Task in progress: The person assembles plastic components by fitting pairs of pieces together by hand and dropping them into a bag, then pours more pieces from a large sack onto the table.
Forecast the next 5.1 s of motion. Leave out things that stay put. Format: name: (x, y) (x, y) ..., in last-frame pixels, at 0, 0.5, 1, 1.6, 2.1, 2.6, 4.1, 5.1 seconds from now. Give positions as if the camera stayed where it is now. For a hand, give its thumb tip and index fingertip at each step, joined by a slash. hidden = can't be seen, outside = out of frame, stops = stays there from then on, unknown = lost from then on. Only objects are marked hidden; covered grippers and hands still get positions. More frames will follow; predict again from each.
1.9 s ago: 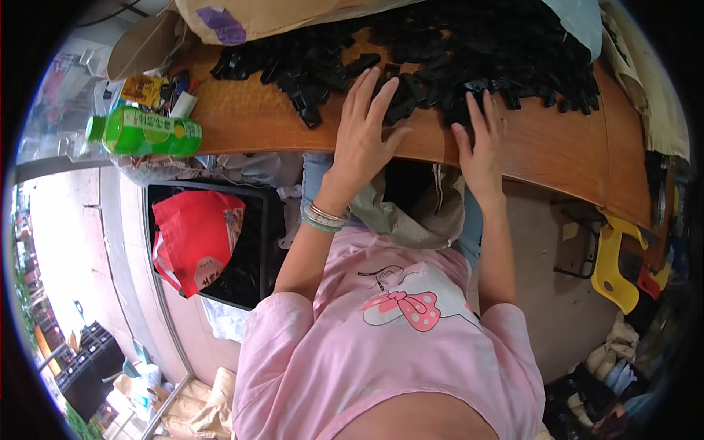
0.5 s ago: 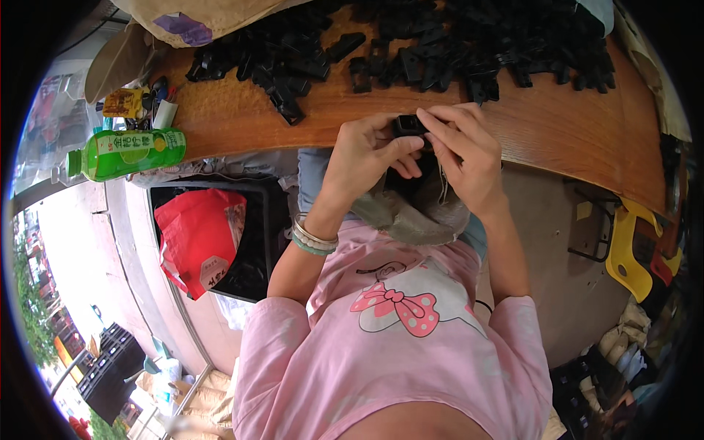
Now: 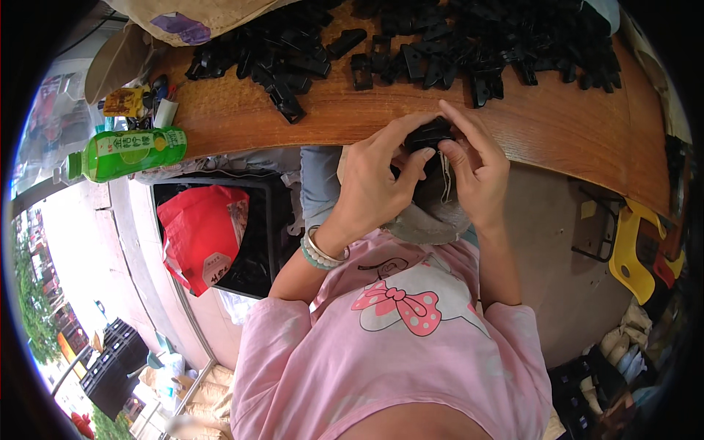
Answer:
black plastic buckle frame: (362, 73) (363, 66) (361, 73) (405, 114) (415, 129) hidden hidden hidden
black plastic buckle lever: hidden hidden (457, 102) (427, 109) (437, 121) hidden hidden hidden
black plastic buckle frame: (347, 43) (347, 43) (347, 43) (347, 43) (347, 43) (347, 43) (347, 43) (413, 84)
black plastic buckle lever: hidden hidden hidden hidden hidden hidden (490, 79) (480, 103)
left hand: (424, 154)/(430, 122) (361, 71)/(354, 59) (367, 82)/(352, 71) (405, 130)/(401, 100) (429, 140)/(425, 112) (364, 64)/(373, 51) (421, 118)/(413, 93) (424, 97)/(428, 69)
right hand: (438, 141)/(440, 105) (472, 126)/(468, 105) (471, 111)/(461, 87) (435, 126)/(445, 110) (432, 131)/(431, 104) (494, 98)/(483, 78) (438, 152)/(434, 125) (478, 119)/(487, 97)

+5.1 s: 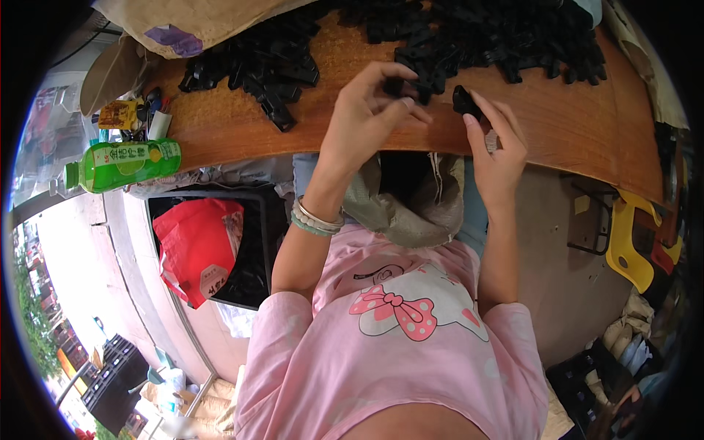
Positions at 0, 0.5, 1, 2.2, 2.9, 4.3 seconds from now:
black plastic buckle frame: (398, 87) (412, 121) hidden hidden hidden hidden
black plastic buckle lever: (465, 102) (428, 123) hidden hidden hidden hidden
black plastic buckle frame: (277, 114) (277, 114) (277, 114) (381, 127) (401, 136) hidden
black plastic buckle lever: hidden hidden hidden (440, 114) (421, 133) hidden
black plastic buckle frame: hidden hidden hidden (348, 90) (348, 90) (357, 102)
left hand: (410, 100)/(413, 73) (426, 131)/(426, 108) (287, 112)/(257, 105) (392, 144)/(383, 122) (414, 153)/(411, 143) (368, 113)/(358, 90)
right hand: (465, 118)/(472, 96) (441, 134)/(435, 107) (430, 160)/(424, 147) (442, 131)/(426, 107) (430, 147)/(428, 130) (430, 100)/(433, 86)

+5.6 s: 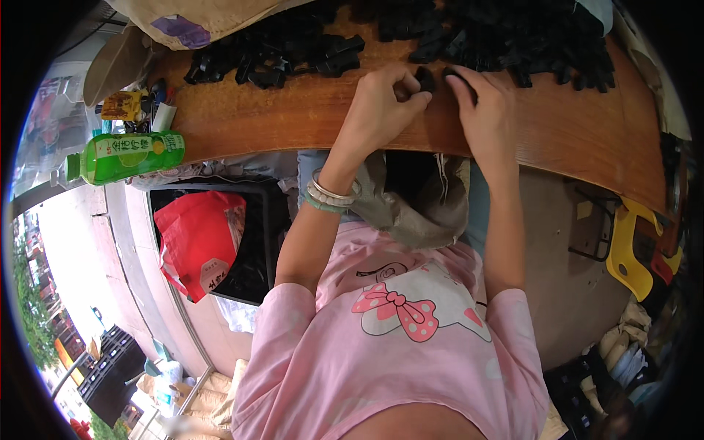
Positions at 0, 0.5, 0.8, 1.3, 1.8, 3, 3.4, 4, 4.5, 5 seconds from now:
black plastic buckle frame: (422, 80) (409, 99) (411, 104) (414, 107) (415, 114) hidden hidden hidden hidden hidden
black plastic buckle lever: (461, 84) (445, 97) (428, 101) (431, 108) (431, 110) hidden hidden hidden hidden hidden
black plastic buckle frame: hidden hidden hidden hidden hidden hidden hidden (332, 110) (405, 142) (408, 153)
black plastic buckle lever: hidden hidden hidden hidden hidden hidden hidden (452, 126) (422, 137) (424, 147)
left hand: (423, 93)/(404, 86) (420, 111)/(414, 92) (424, 114)/(422, 104) (424, 118)/(420, 101) (423, 127)/(423, 91) (416, 52)/(425, 24) (349, 61)/(340, 44) (348, 123)/(331, 113) (418, 160)/(412, 130) (412, 166)/(418, 132)
right hand: (452, 84)/(457, 76) (449, 117)/(450, 89) (432, 119)/(427, 92) (433, 121)/(434, 99) (434, 122)/(433, 93) (471, 65)/(476, 40) (415, 142)/(405, 109) (454, 138)/(460, 123) (433, 143)/(429, 132) (425, 158)/(433, 132)

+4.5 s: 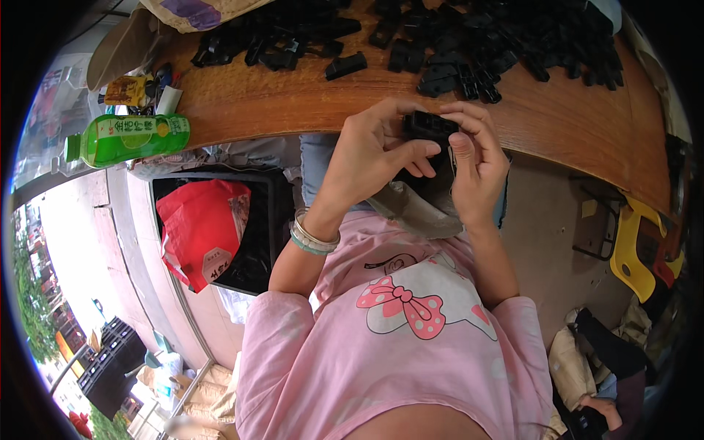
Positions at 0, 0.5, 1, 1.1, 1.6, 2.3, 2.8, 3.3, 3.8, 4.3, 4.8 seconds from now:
black plastic buckle frame: (345, 66) (345, 66) (343, 67) (353, 76) (389, 95) (411, 121) hidden hidden hidden hidden hidden
black plastic buckle lever: hidden hidden hidden (468, 90) (454, 107) (431, 120) hidden hidden hidden hidden hidden
black plastic buckle frame: hidden hidden hidden hidden hidden hidden hidden (234, 64) (234, 75) (374, 120) (407, 120)
black plastic buckle lever: hidden hidden hidden hidden hidden hidden hidden hidden hidden (450, 87) (434, 89)
left hand: (433, 146)/(427, 116) (426, 153)/(433, 118) (343, 75)/(334, 58) (343, 77)/(339, 64) (386, 106)/(388, 77) (424, 139)/(424, 109) (334, 67)/(311, 45) (359, 55)/(343, 33) (243, 64)/(228, 76) (379, 127)/(366, 99) (416, 138)/(409, 113)
right hand: (448, 129)/(444, 118) (440, 145)/(448, 119) (449, 116)/(449, 96) (448, 108)/(447, 88) (446, 121)/(461, 107) (435, 142)/(433, 122) (438, 144)/(438, 120) (372, 106)/(369, 56) (402, 92)/(407, 56) (451, 103)/(435, 77) (445, 106)/(442, 83)

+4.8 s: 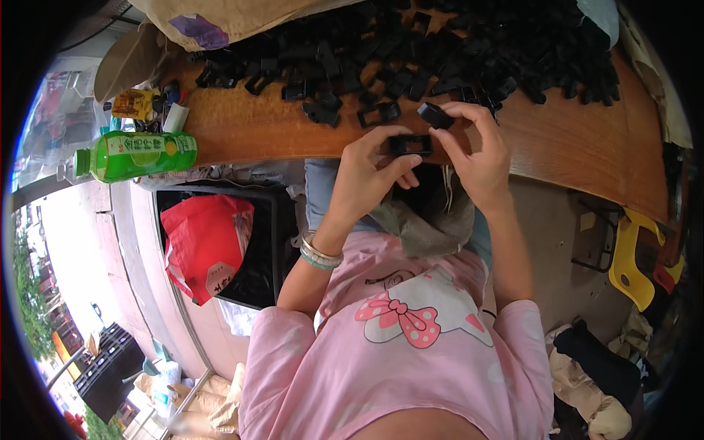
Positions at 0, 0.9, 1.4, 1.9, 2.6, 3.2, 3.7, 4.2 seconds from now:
black plastic buckle frame: (409, 145) (422, 161) hidden hidden hidden hidden hidden hidden
black plastic buckle lever: (436, 114) (438, 156) hidden hidden hidden hidden hidden hidden
black plastic buckle frame: (378, 113) (378, 113) (395, 111) (422, 131) hidden hidden hidden hidden
black plastic buckle lever: hidden hidden (453, 112) (439, 130) hidden hidden hidden hidden
black plastic buckle frame: hidden hidden hidden (366, 93) (362, 86) (424, 126) (421, 144) hidden
black plastic buckle lever: hidden hidden hidden hidden (487, 108) (447, 126) (439, 138) hidden
left hand: (417, 162)/(411, 137) (426, 166)/(424, 139) (402, 128)/(392, 124) (429, 146)/(423, 122) (378, 103)/(377, 92) (429, 143)/(426, 114) (428, 157)/(429, 123) (333, 129)/(324, 116)
right hand: (446, 131)/(443, 109) (437, 164)/(436, 141) (457, 123)/(463, 108) (443, 147)/(446, 126) (479, 137)/(486, 120) (453, 137)/(455, 118) (443, 145)/(438, 119) (457, 92)/(454, 75)

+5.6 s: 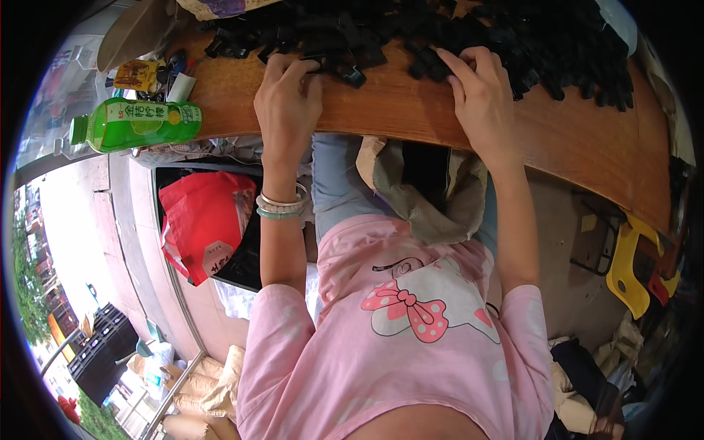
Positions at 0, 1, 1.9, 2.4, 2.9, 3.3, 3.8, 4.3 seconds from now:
black plastic buckle frame: (311, 63) (420, 118) hidden hidden hidden hidden hidden hidden
black plastic buckle lever: (442, 68) (429, 102) hidden hidden hidden hidden hidden hidden
black plastic buckle frame: (347, 73) (347, 73) (347, 73) (369, 90) (410, 102) (412, 104) (418, 105) (424, 135)
black plastic buckle lever: hidden (418, 61) (418, 61) (416, 72) (424, 95) (426, 100) (434, 103) (437, 131)
left hand: (311, 80)/(309, 68) (428, 133)/(422, 111) (353, 95)/(358, 75) (354, 105)/(359, 78) (417, 118)/(407, 89) (421, 115)/(411, 96) (426, 115)/(414, 94) (388, 63)/(366, 54)
right hand: (451, 74)/(443, 54) (452, 115)/(444, 101) (438, 127)/(429, 109) (424, 85)/(412, 67) (435, 112)/(438, 100) (437, 117)/(438, 105) (444, 120)/(445, 100) (441, 125)/(436, 111)

